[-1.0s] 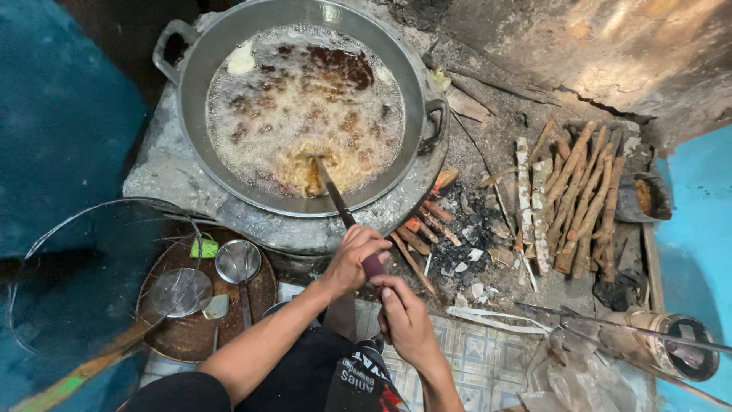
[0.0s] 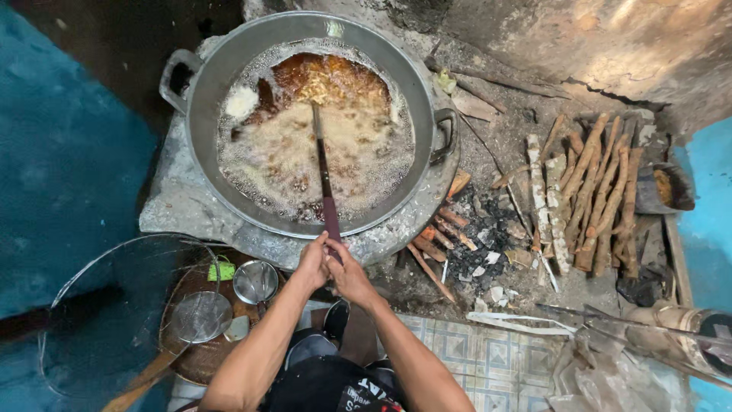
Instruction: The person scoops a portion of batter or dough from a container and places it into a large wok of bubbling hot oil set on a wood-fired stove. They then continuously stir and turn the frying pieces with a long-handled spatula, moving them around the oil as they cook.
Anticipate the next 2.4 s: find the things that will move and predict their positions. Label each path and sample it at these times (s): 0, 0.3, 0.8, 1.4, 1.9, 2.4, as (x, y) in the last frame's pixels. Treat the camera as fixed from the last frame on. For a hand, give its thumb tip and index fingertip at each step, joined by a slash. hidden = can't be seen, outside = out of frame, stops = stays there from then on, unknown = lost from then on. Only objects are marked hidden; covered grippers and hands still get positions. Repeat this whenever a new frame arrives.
long metal spatula with maroon handle: (325, 177) (340, 172) (361, 185) (384, 228) (418, 282) (450, 330)
left hand: (326, 231)/(343, 240) (358, 360)/(352, 364) (337, 358)/(333, 358) (396, 303)/(396, 313) (438, 355)/(437, 359) outside
right hand: (331, 259)/(329, 241) (357, 252)/(359, 233) (373, 276)/(369, 261) (413, 346)/(407, 320) (454, 407)/(439, 393) outside

